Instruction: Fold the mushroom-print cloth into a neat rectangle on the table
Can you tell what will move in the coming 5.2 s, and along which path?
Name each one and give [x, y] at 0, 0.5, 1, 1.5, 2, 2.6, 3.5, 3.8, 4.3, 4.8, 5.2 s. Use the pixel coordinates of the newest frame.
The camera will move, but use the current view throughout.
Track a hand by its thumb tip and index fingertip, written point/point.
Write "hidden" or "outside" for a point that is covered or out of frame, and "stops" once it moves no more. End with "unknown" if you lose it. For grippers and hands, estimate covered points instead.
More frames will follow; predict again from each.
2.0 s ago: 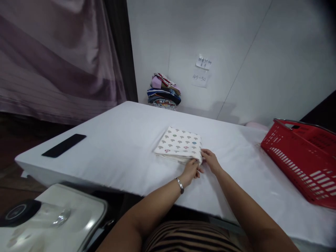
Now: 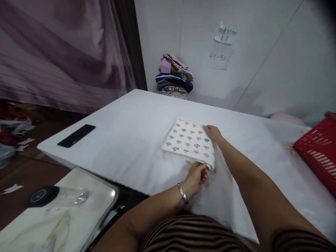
right hand: [204, 126]/[204, 130] [201, 128]/[202, 130] [195, 128]/[197, 126] [194, 129]/[195, 125] [185, 135]/[185, 131] [173, 146]/[171, 143] [170, 148]/[167, 146] [170, 149]/[167, 147] [169, 147]/[168, 149] [173, 148]/[170, 149] [183, 158]/[177, 156]

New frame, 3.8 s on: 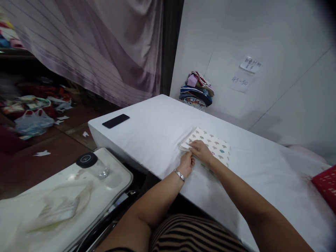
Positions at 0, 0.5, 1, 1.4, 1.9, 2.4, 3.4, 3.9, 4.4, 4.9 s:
white mushroom-print cloth: [206, 147] [206, 147] [207, 147] [207, 147] [209, 148] [207, 148] [208, 146] [216, 146] [205, 173] [201, 169]
left hand: [193, 150]/[191, 154] [195, 151]/[193, 153] [189, 148]/[190, 152] [189, 146]/[189, 150] [185, 145]/[183, 141] [192, 159]/[197, 149] [195, 162]/[204, 151] [191, 148]/[199, 140] [198, 133]/[199, 120] [196, 143]/[198, 137]
right hand: [190, 148]/[187, 146] [189, 147]/[187, 148] [193, 148]/[189, 149] [201, 158]/[195, 156] [204, 162]/[197, 155] [218, 175]/[217, 163] [225, 169]/[221, 158] [237, 161]/[234, 152] [246, 153]/[243, 146] [221, 155]/[219, 149]

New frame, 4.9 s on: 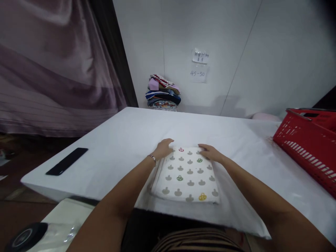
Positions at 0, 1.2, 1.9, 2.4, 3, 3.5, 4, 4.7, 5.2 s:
white mushroom-print cloth: [186, 174] [187, 177] [189, 175] [185, 162] [182, 167] [183, 166] [183, 166] [183, 166] [180, 165]
left hand: [173, 150]/[174, 142] [179, 153]/[180, 151] [167, 168]/[160, 162] [166, 145]/[165, 140] [167, 148]/[166, 147] [163, 143]/[162, 146] [161, 144]/[162, 147] [167, 145]/[171, 142] [168, 145]/[171, 142]
right hand: [201, 152]/[198, 146] [197, 155]/[195, 151] [196, 156]/[194, 151] [200, 153]/[202, 154] [180, 141]/[175, 141] [176, 136]/[176, 138] [176, 137]/[177, 136] [177, 135]/[178, 133] [170, 145]/[171, 139]

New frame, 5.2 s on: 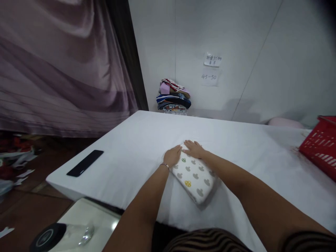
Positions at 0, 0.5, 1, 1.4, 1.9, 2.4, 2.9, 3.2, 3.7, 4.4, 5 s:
white mushroom-print cloth: [193, 173] [195, 168] [206, 157] [207, 158] [207, 159] [208, 159] [205, 161] [206, 162] stops
left hand: [180, 151]/[183, 148] [180, 150]/[182, 147] [186, 157]/[186, 153] [187, 157]/[186, 154] [187, 157]/[187, 153] [189, 158]/[189, 154] [178, 163]/[179, 161] [185, 174]/[181, 174] [186, 177]/[184, 176] [181, 175]/[181, 177] [183, 172]/[182, 175]
right hand: [183, 152]/[183, 144] [223, 156]/[227, 155] [222, 146]/[230, 139] [229, 162]/[233, 159] [230, 176]/[235, 162] [235, 181]/[234, 167] [216, 179]/[214, 166] [209, 179]/[206, 170] [194, 179]/[190, 172] [192, 178]/[190, 169] [194, 179]/[191, 169]

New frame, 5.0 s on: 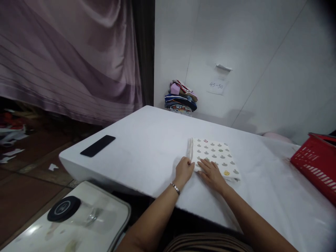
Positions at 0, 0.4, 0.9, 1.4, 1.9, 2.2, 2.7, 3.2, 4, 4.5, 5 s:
white mushroom-print cloth: [213, 158] [213, 157] [211, 157] [210, 158] [212, 160] [212, 160] [214, 160] [223, 159] [225, 154] [230, 163] [233, 162]
left hand: [192, 164]/[191, 166] [197, 159]/[192, 162] [190, 155]/[190, 158] [190, 149]/[190, 153] [198, 144]/[192, 145] [191, 142]/[190, 145] [194, 145]/[192, 147] [204, 152]/[203, 156] [201, 147]/[201, 145] [212, 171]/[211, 168] [215, 173]/[212, 172]
right hand: [201, 170]/[198, 162] [208, 170]/[206, 164] [225, 165]/[224, 161] [226, 167]/[225, 162] [224, 149]/[227, 147] [222, 146]/[226, 145] [223, 143]/[228, 139] [218, 148]/[219, 141] [216, 177]/[211, 166] [253, 192]/[244, 178] [218, 163]/[217, 154]

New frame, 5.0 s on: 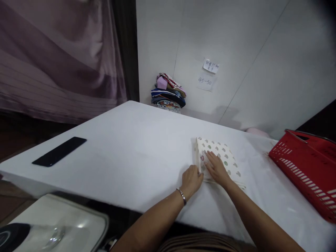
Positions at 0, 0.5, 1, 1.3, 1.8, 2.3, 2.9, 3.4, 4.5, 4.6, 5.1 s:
white mushroom-print cloth: [219, 162] [218, 161] [218, 162] [218, 161] [218, 163] [218, 163] [214, 163] [210, 164] [214, 159] stops
left hand: [201, 175]/[199, 174] [199, 166]/[197, 170] [194, 145]/[195, 136] [196, 141]/[202, 138] [196, 140]/[199, 141] [211, 145]/[207, 139] [208, 146]/[205, 141] [208, 146]/[204, 140] [208, 159]/[205, 151] stops
right hand: [205, 164]/[204, 154] [201, 163]/[202, 155] [200, 164]/[201, 155] [200, 164]/[200, 155] [199, 164]/[199, 155] [197, 164]/[198, 155] [212, 151]/[211, 144] [213, 147]/[216, 142] [238, 164]/[234, 163] [239, 169]/[235, 172] [232, 172]/[237, 176]

